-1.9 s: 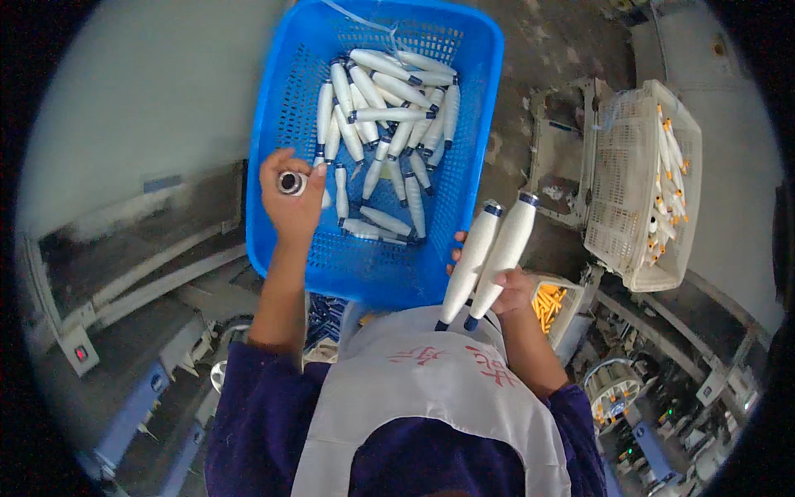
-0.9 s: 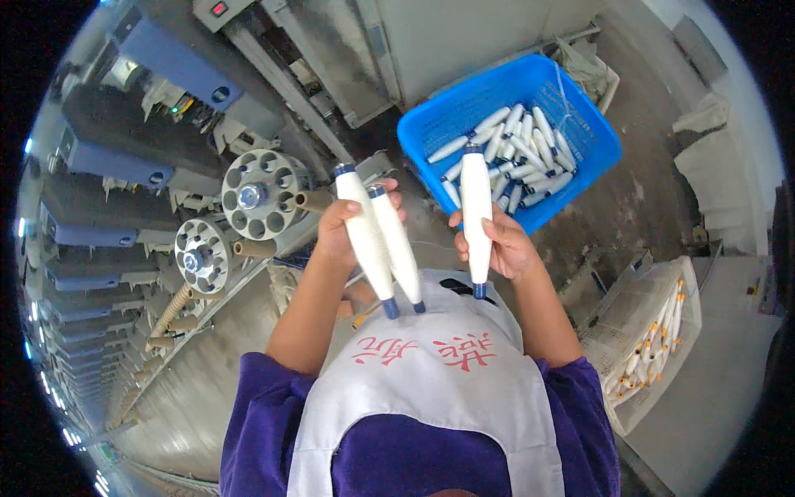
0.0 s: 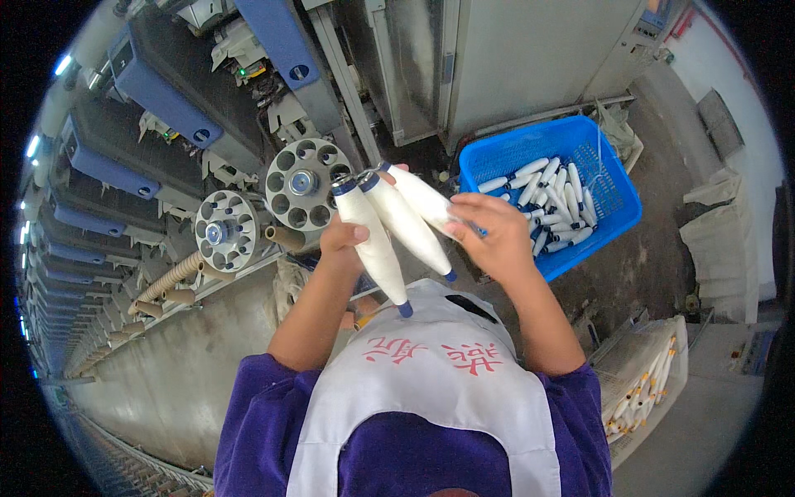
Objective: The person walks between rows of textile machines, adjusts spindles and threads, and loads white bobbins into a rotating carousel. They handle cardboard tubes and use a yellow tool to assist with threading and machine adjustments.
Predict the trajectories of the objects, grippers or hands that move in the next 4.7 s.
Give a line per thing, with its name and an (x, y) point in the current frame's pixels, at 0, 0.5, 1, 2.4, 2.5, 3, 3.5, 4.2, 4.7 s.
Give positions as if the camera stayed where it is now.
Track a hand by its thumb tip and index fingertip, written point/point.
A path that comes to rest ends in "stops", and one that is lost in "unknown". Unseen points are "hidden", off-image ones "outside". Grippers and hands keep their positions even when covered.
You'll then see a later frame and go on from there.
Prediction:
bunch of white yarn bobbins with blue tips: (406, 225) (390, 203) (374, 208) (310, 191) (285, 195) (192, 233) (172, 249) (324, 247) (300, 218)
left hand: (362, 235)/(395, 177) (327, 216)/(362, 150) (306, 226)/(347, 149) (247, 219)/(269, 159) (233, 229)/(244, 171) (156, 278)/(152, 225) (146, 291)/(143, 248) (310, 246)/(322, 242) (288, 228)/(289, 219)
right hand: (457, 218)/(457, 208) (535, 228)/(531, 230) (503, 264)/(507, 208) (440, 241)/(459, 262) (439, 249)/(461, 265) (473, 238)/(485, 212) (342, 277)/(345, 290) (322, 258)/(325, 260) (303, 225)/(303, 240)

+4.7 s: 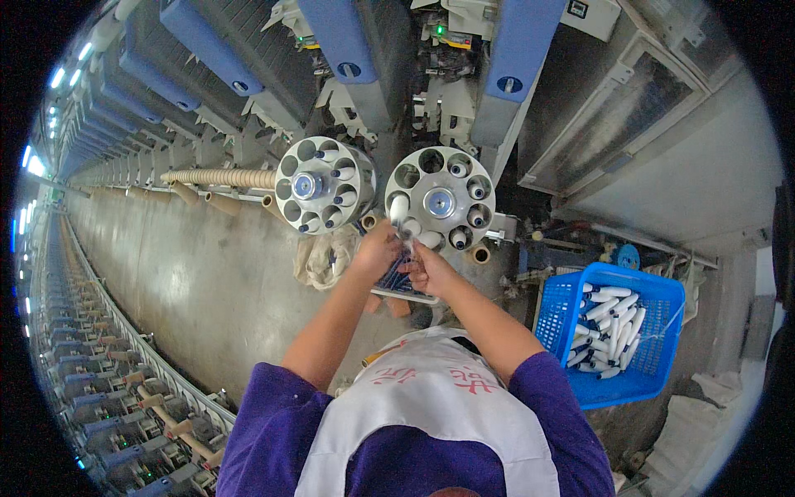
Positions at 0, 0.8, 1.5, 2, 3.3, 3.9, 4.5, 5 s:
left hand: (393, 233)/(397, 220) (439, 156)/(433, 153) (446, 251)/(454, 235) (454, 297)/(464, 285) (594, 331)/(605, 328) (616, 309)/(611, 300) (619, 305)/(614, 301) (613, 298)/(608, 290)
right hand: (412, 243)/(403, 256) (545, 272)/(553, 246) (518, 337)/(524, 324) (582, 361)/(584, 357) (609, 325)/(597, 319) (597, 350)/(587, 338) (595, 324)/(580, 320) (579, 340)/(585, 344)

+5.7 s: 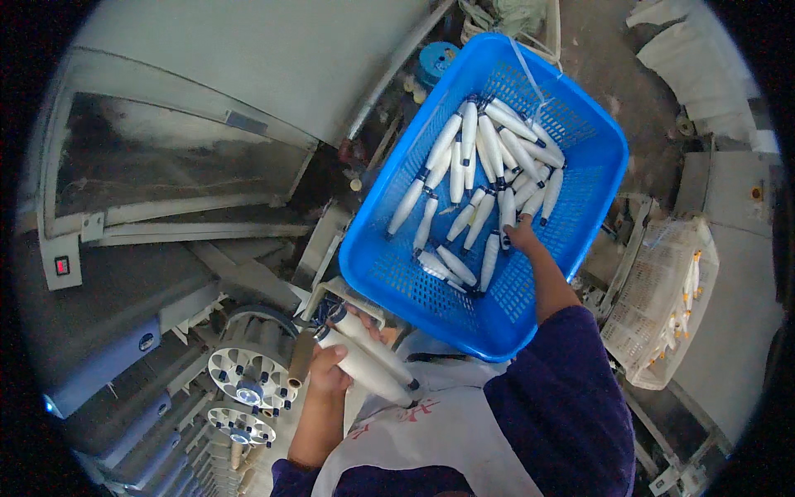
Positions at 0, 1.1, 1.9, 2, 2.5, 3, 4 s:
bunch of white yarn bobbins with blue tips: (370, 360) (313, 445) (257, 487) (259, 492) outside outside (254, 476)
left hand: (341, 351)/(354, 310) (265, 445)/(277, 401) (244, 491)/(220, 458) (248, 496)/(222, 462) outside/(227, 482) outside/(220, 488) (234, 478)/(212, 460)
right hand: (503, 224)/(517, 214) (357, 394)/(345, 382) (327, 419)/(329, 409) (314, 438)/(298, 423) (366, 450)/(380, 428) (338, 413)/(321, 385) (332, 464)/(303, 447)

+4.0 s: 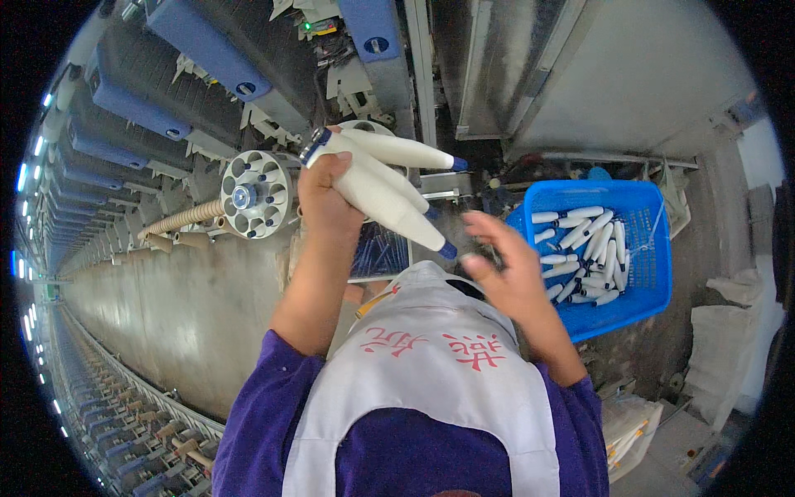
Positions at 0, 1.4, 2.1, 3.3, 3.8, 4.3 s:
bunch of white yarn bobbins with blue tips: (385, 181) (193, 261) (285, 310) (240, 213) (244, 223) (244, 223)
left hand: (340, 161)/(338, 129) (156, 316)/(136, 247) (236, 304)/(252, 281) (229, 205)/(228, 201) (270, 257)/(270, 252) (269, 274)/(254, 265)
right hand: (472, 256)/(480, 215) (324, 288)/(300, 277) (300, 301)/(299, 299) (236, 217)/(235, 231) (258, 194)/(252, 191) (406, 216)/(405, 213)

